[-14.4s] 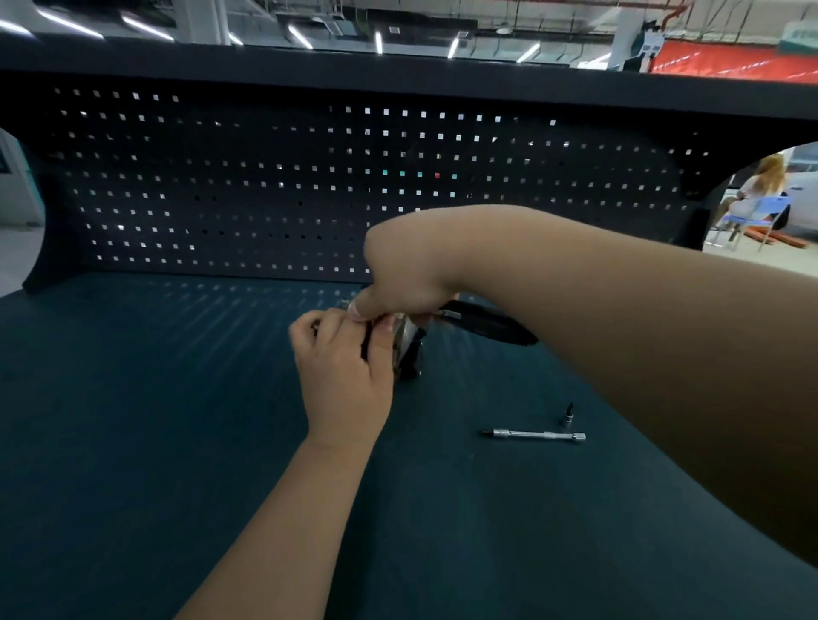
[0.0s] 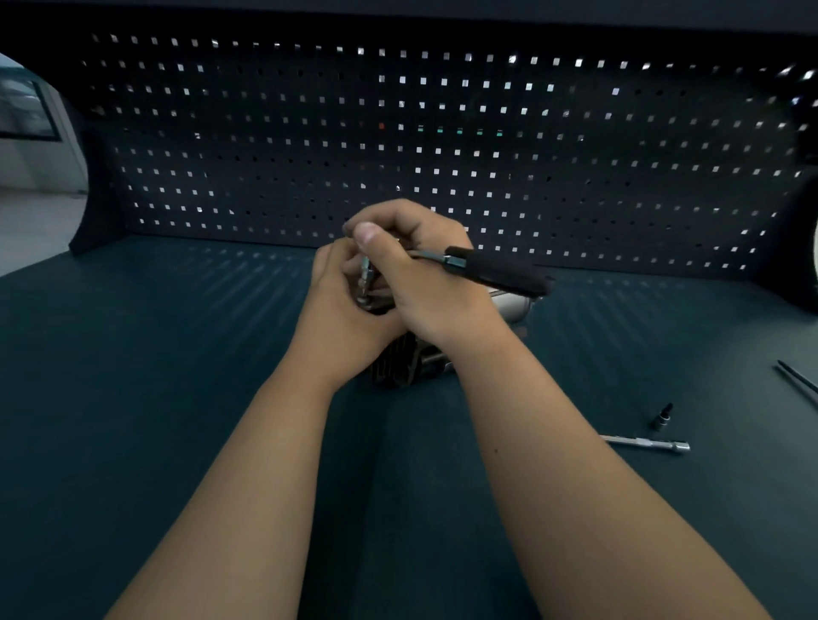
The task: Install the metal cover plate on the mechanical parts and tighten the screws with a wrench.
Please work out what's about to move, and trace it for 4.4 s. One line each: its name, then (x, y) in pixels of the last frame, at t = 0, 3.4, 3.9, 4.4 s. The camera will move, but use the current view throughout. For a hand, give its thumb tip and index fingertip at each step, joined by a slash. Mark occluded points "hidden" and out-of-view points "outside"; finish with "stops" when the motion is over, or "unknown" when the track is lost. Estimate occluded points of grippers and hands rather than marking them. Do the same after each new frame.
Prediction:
ratchet wrench with black handle: (454, 262) (368, 259) (380, 274) (478, 233)
left hand: (400, 300)/(374, 246) (373, 257)/(377, 259) unknown
right hand: (359, 233)/(347, 233) (349, 201)/(343, 222) (364, 211)/(343, 209) (412, 199)/(398, 210)

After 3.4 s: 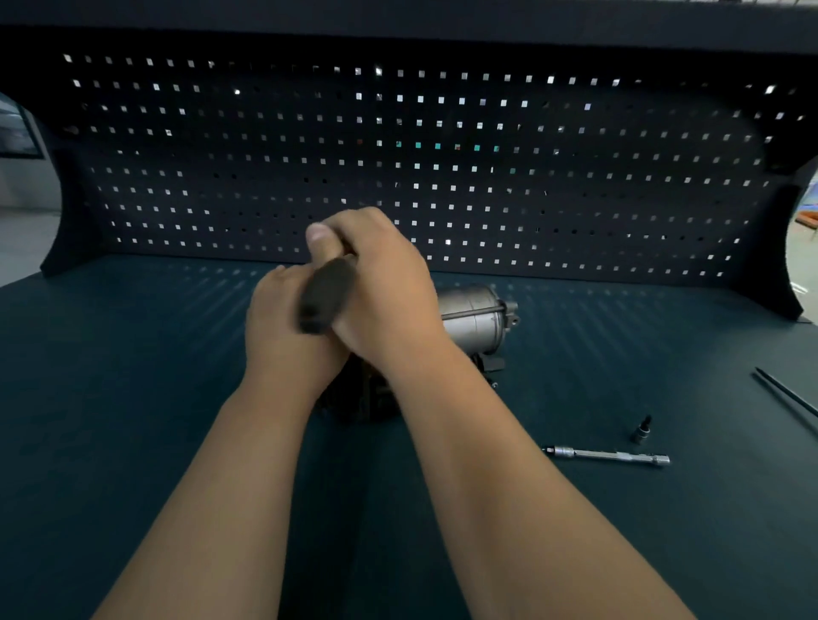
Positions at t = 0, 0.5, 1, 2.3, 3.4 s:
ratchet wrench with black handle: (335, 279) (348, 293) (448, 251) (419, 275) (450, 249)
right hand: (312, 222)/(308, 242) (328, 231)/(308, 228) (379, 217)/(367, 228) (344, 222)/(339, 219) (368, 227)/(376, 200)

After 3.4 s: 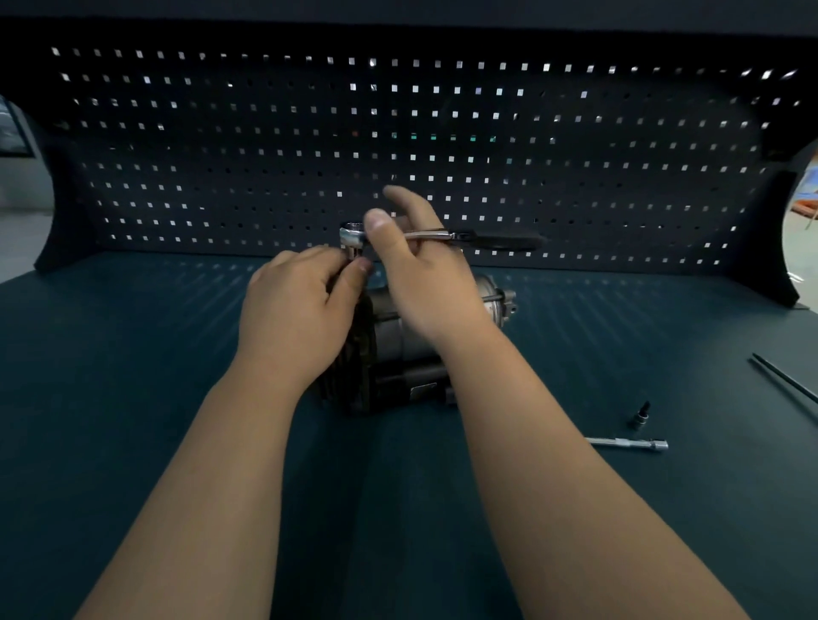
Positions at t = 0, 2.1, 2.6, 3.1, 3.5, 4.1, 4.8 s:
ratchet wrench with black handle: (447, 238) (380, 266) (313, 271) (439, 243) (384, 261) (302, 270) (404, 242)
left hand: (358, 255)/(352, 285) (341, 268)/(344, 273) (333, 272)/(342, 256) (355, 252)/(348, 287) (341, 264)/(344, 275) (344, 263)/(332, 254) (342, 254)/(336, 289)
right hand: (364, 216)/(371, 189) (323, 235)/(327, 203) (313, 252)/(316, 215) (378, 224)/(398, 168) (330, 239)/(337, 205) (294, 250)/(304, 246) (339, 213)/(347, 191)

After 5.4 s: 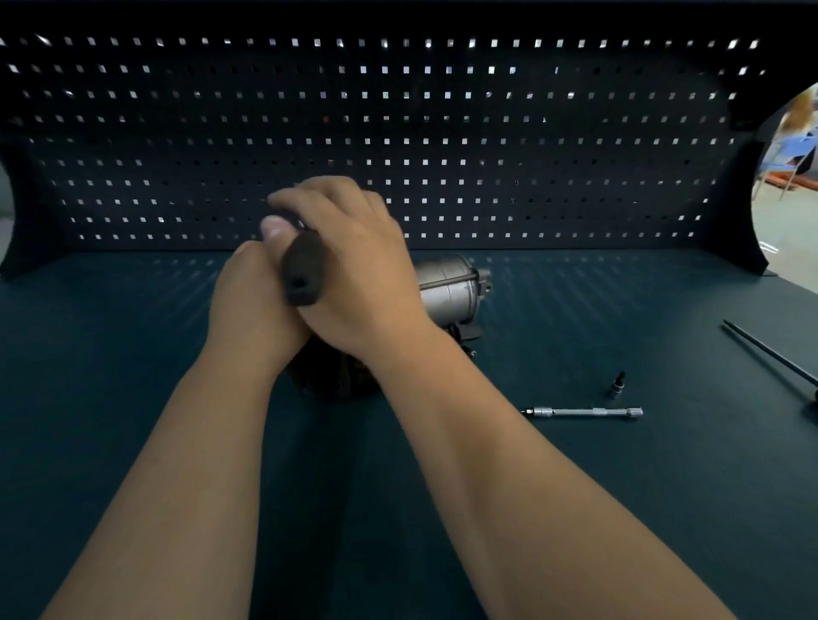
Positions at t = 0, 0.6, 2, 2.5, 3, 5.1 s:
ratchet wrench with black handle: (307, 253) (321, 243) (380, 236) (400, 243) (404, 227) (348, 241)
left hand: (318, 278)/(317, 262) (311, 246)/(318, 243) (314, 245)/(316, 272) (323, 240)/(317, 279) (324, 244)/(319, 276) (307, 247)/(312, 263)
right hand: (276, 223)/(279, 198) (290, 224)/(298, 186) (311, 222)/(321, 186) (330, 208)/(330, 175) (329, 201)/(324, 183) (298, 206)/(297, 218)

